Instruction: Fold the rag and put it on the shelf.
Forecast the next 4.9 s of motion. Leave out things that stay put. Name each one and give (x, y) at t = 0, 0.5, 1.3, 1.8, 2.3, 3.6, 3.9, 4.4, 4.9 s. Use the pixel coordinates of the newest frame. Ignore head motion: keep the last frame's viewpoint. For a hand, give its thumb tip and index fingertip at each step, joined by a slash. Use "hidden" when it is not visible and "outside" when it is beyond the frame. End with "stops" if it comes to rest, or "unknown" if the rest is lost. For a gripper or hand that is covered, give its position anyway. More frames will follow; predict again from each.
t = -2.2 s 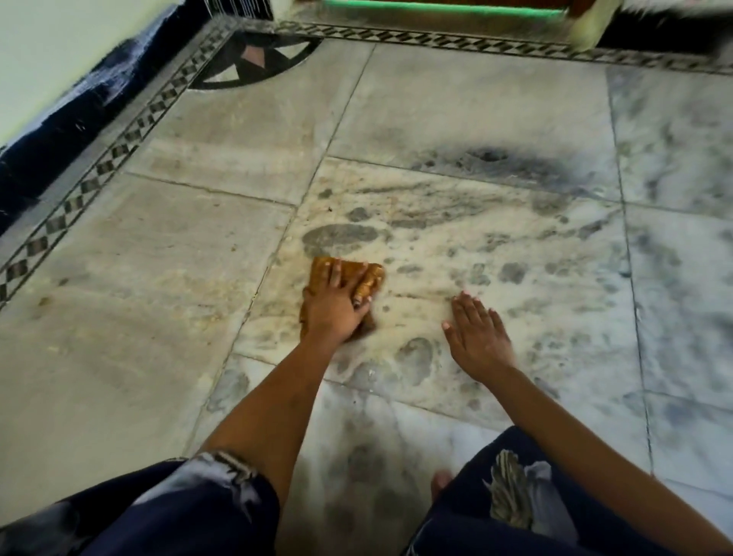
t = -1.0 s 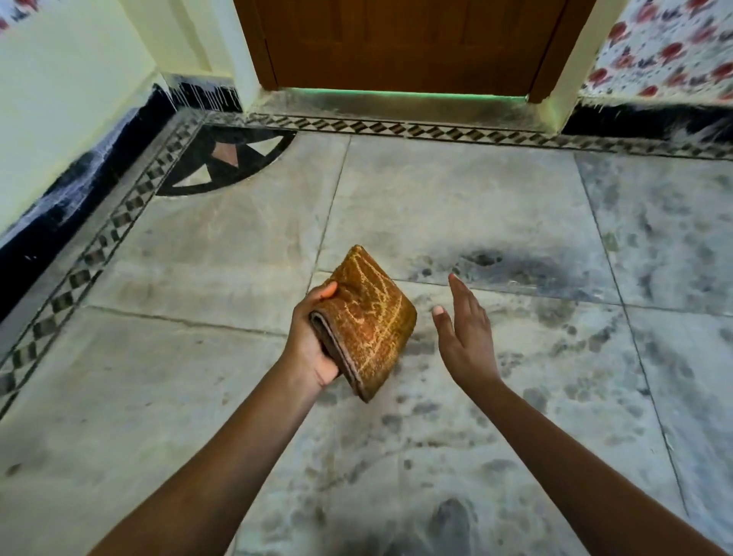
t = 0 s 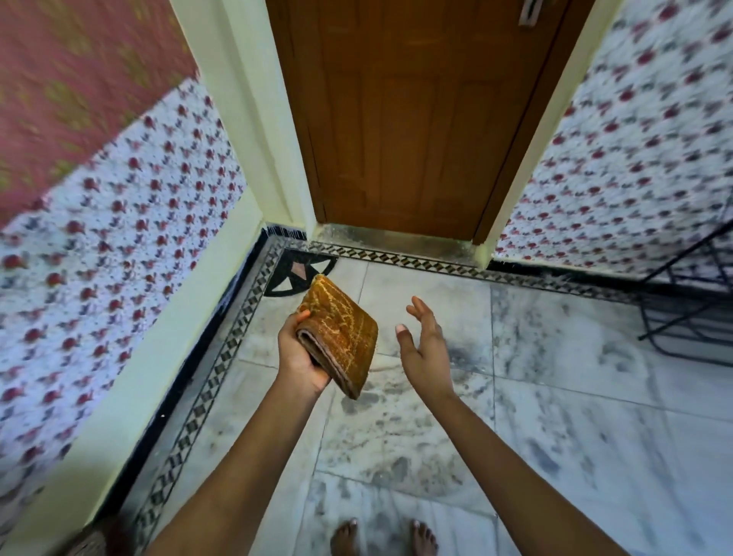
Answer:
orange-brown patterned rag: (340, 334) (379, 299) (339, 241) (408, 267) (348, 256) (375, 351) (379, 290) (381, 293) (342, 289)
left hand: (312, 311)/(333, 309) (342, 267)/(374, 267) (287, 195)/(260, 190) (374, 212)/(363, 188) (339, 156)/(341, 160) (322, 139)/(330, 132) (344, 114)/(337, 88) (381, 212)/(390, 152) (329, 197)/(385, 176)
right hand: (399, 323)/(414, 296) (405, 289)/(395, 265) (428, 190)/(421, 190) (383, 172)/(384, 178) (399, 202)/(393, 183) (401, 175)/(385, 148) (357, 155)/(371, 125) (364, 169)/(356, 165) (356, 226)/(351, 216)

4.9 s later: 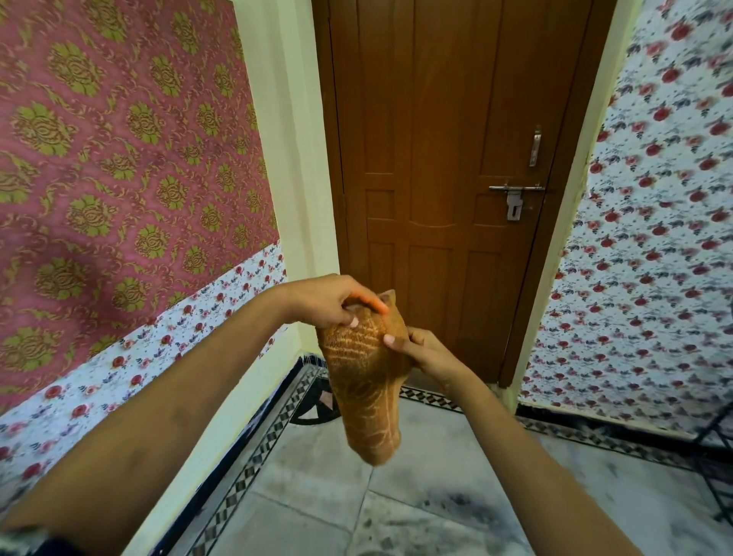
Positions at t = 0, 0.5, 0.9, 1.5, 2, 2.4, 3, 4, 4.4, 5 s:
orange-brown patterned rag: (366, 376) (363, 319) (370, 300) (376, 355) (363, 361) (359, 361) (359, 376) (438, 388) (595, 430) outside
left hand: (364, 319)/(395, 310) (339, 266)/(368, 233) (358, 282)/(382, 240) (393, 348)/(417, 306) (340, 336)/(360, 307) (337, 337)/(336, 289) (344, 357)/(346, 356) (418, 371)/(412, 366) (577, 406)/(561, 401) outside/(716, 419)
right hand: (378, 338)/(376, 333) (405, 369)/(398, 365) (418, 346)/(413, 360) (412, 355)/(366, 353) (420, 359)/(372, 355) (386, 347)/(364, 342) (375, 358)/(378, 359) (452, 388)/(462, 374) (618, 430)/(614, 414) outside

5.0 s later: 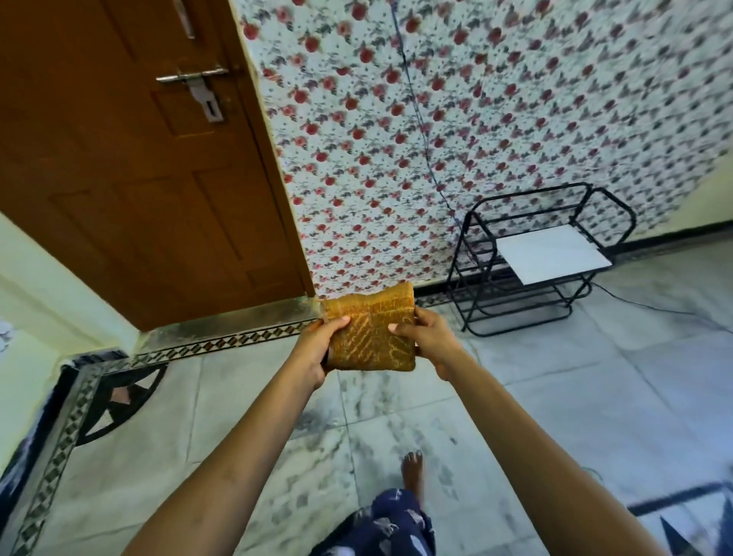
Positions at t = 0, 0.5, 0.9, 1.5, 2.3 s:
orange-brown patterned rag: (370, 329) (459, 241) (527, 201) (573, 191) (538, 242)
left hand: (352, 317)/(346, 316) (448, 233)/(439, 239) (517, 191)/(504, 199) (559, 190)/(556, 191) (530, 242)/(526, 243)
right hand: (388, 326)/(391, 312) (477, 236)/(476, 231) (545, 195)/(540, 193) (589, 186)/(583, 185) (548, 238)/(544, 236)

